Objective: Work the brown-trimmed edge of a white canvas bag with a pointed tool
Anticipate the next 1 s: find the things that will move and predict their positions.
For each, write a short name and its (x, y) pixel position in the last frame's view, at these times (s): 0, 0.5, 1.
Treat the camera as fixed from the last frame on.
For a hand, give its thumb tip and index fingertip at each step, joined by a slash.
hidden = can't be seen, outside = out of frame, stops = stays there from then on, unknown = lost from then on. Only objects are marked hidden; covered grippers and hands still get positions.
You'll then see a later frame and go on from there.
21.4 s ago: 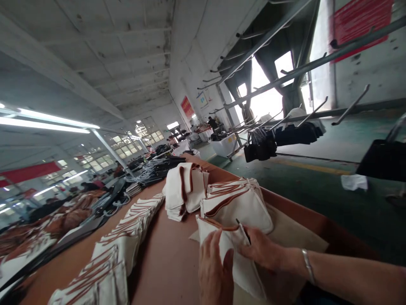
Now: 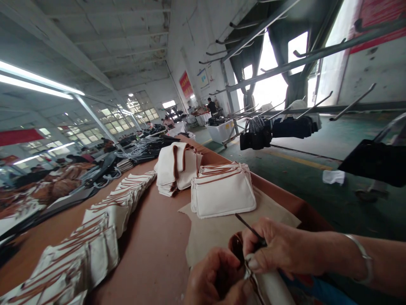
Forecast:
white canvas bag with brown trim: (261, 278) (258, 278) (255, 285)
dark pointed metal tool: (250, 229) (248, 227) (248, 239)
right hand: (252, 273)/(250, 269) (245, 267)/(247, 270) (253, 290)/(257, 283)

